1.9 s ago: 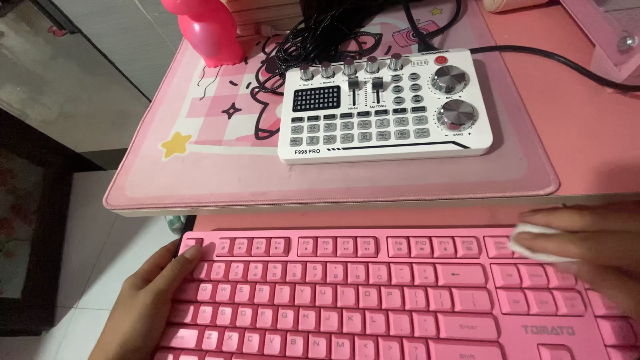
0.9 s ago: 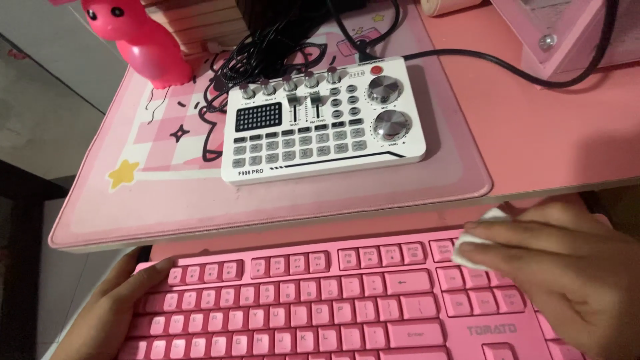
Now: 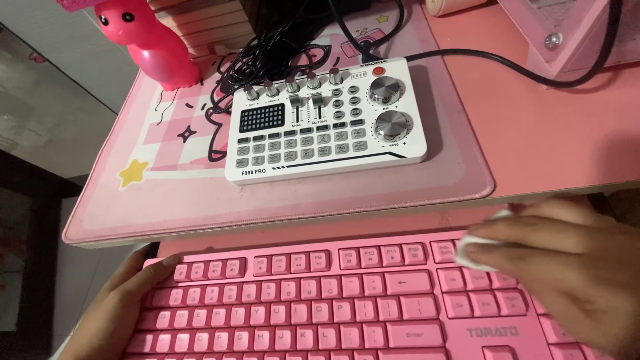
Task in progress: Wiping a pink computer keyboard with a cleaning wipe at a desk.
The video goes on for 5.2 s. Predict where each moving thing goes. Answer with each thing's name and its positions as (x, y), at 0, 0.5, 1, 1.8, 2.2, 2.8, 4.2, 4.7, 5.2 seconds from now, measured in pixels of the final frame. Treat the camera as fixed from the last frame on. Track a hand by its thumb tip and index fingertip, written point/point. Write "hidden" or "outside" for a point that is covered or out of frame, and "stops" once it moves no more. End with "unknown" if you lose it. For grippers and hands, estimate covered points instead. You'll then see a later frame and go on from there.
white cleaning wipe: (474, 248) (417, 249) (380, 258) (398, 252) (409, 251) (420, 246) (369, 257) stops
right hand: (515, 268)/(472, 245) (450, 261)/(414, 248) (410, 293)/(373, 267) (428, 267)/(404, 253) (438, 266)/(415, 256) (452, 259)/(428, 243) (410, 302)/(376, 268) (412, 297)/(380, 267) (411, 302)/(375, 270)

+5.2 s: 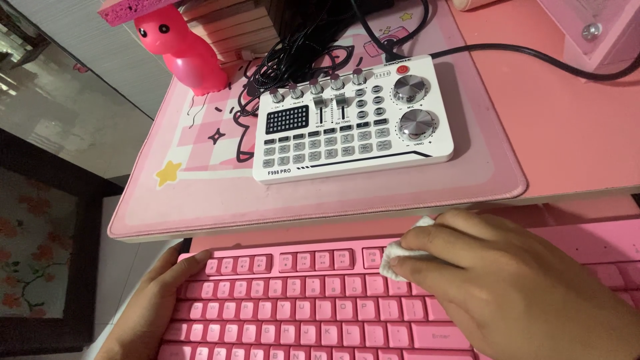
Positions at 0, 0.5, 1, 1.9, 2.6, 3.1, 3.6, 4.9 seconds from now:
white cleaning wipe: (395, 255) (395, 256) (395, 256) (396, 256) (407, 258) (399, 256) (380, 274) (386, 261)
right hand: (437, 300)/(399, 267) (435, 298)/(398, 267) (432, 308)/(399, 268) (438, 293)/(407, 268) (443, 280)/(420, 260) (431, 291)/(405, 269) (404, 330)/(387, 284) (425, 292)/(395, 259)

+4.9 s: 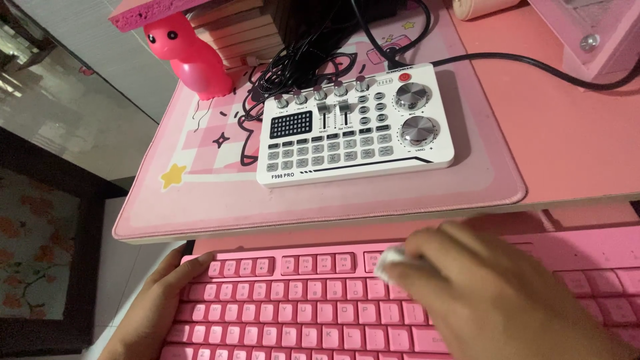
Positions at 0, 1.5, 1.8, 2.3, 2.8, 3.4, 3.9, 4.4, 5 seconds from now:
white cleaning wipe: (390, 262) (435, 257) (450, 256) (471, 265) (488, 273) (507, 272) (525, 262) (421, 274) (329, 276)
right hand: (428, 293)/(399, 259) (472, 276)/(449, 259) (490, 267)/(465, 257) (506, 276)/(468, 260) (521, 290)/(483, 270) (528, 286)/(506, 275) (546, 272)/(538, 256) (455, 293)/(428, 280) (376, 297)/(329, 279)

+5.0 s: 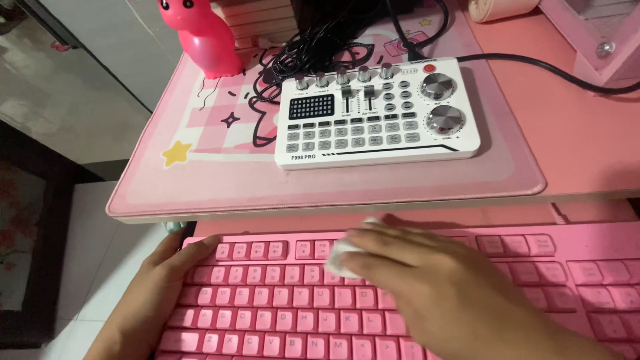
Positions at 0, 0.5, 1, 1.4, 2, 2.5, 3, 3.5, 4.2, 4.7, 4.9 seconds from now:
white cleaning wipe: (342, 256) (312, 267) (293, 274) (280, 267) (338, 267) (311, 267) (301, 267) (307, 251) (302, 262) (331, 256) (281, 260)
right hand: (388, 278)/(342, 259) (355, 287)/(310, 271) (315, 335)/(291, 283) (307, 300)/(279, 270) (354, 316)/(346, 241) (361, 282)/(315, 255) (341, 274)/(305, 244) (334, 273)/(316, 254) (321, 277)/(315, 251) (362, 264)/(335, 240) (308, 268)/(286, 249)

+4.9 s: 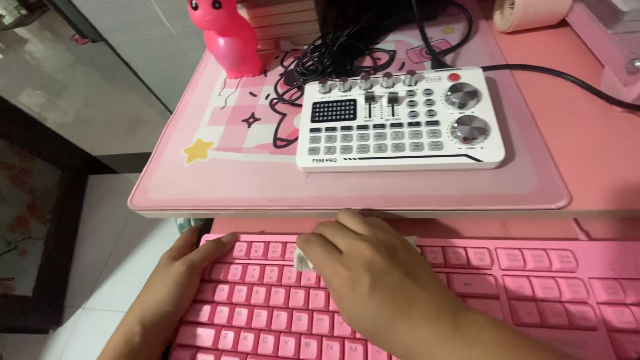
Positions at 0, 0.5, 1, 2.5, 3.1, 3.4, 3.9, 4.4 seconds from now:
white cleaning wipe: (303, 259) (326, 256) (368, 260) (393, 256) (410, 257) (412, 255) (456, 254) (491, 257)
right hand: (328, 269)/(308, 248) (343, 266)/(336, 250) (385, 266)/(374, 262) (405, 268)/(399, 255) (419, 266)/(410, 254) (423, 267)/(413, 253) (463, 265)/(452, 248) (502, 265)/(488, 249)

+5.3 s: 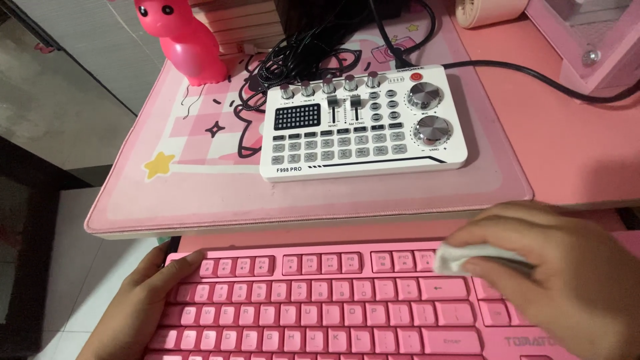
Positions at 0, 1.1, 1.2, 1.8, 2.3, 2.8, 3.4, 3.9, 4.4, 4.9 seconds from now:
white cleaning wipe: (458, 258) (462, 258) (425, 264) (263, 290) (268, 283) (247, 296) (244, 320) hidden hidden hidden
right hand: (470, 267)/(454, 248) (469, 264)/(456, 247) (434, 268)/(420, 254) (290, 303)/(265, 278) (293, 288)/(276, 284) (257, 309)/(252, 285) (258, 345)/(261, 314) (248, 322)/(255, 307) (211, 315)/(219, 308) (234, 311)/(256, 309)

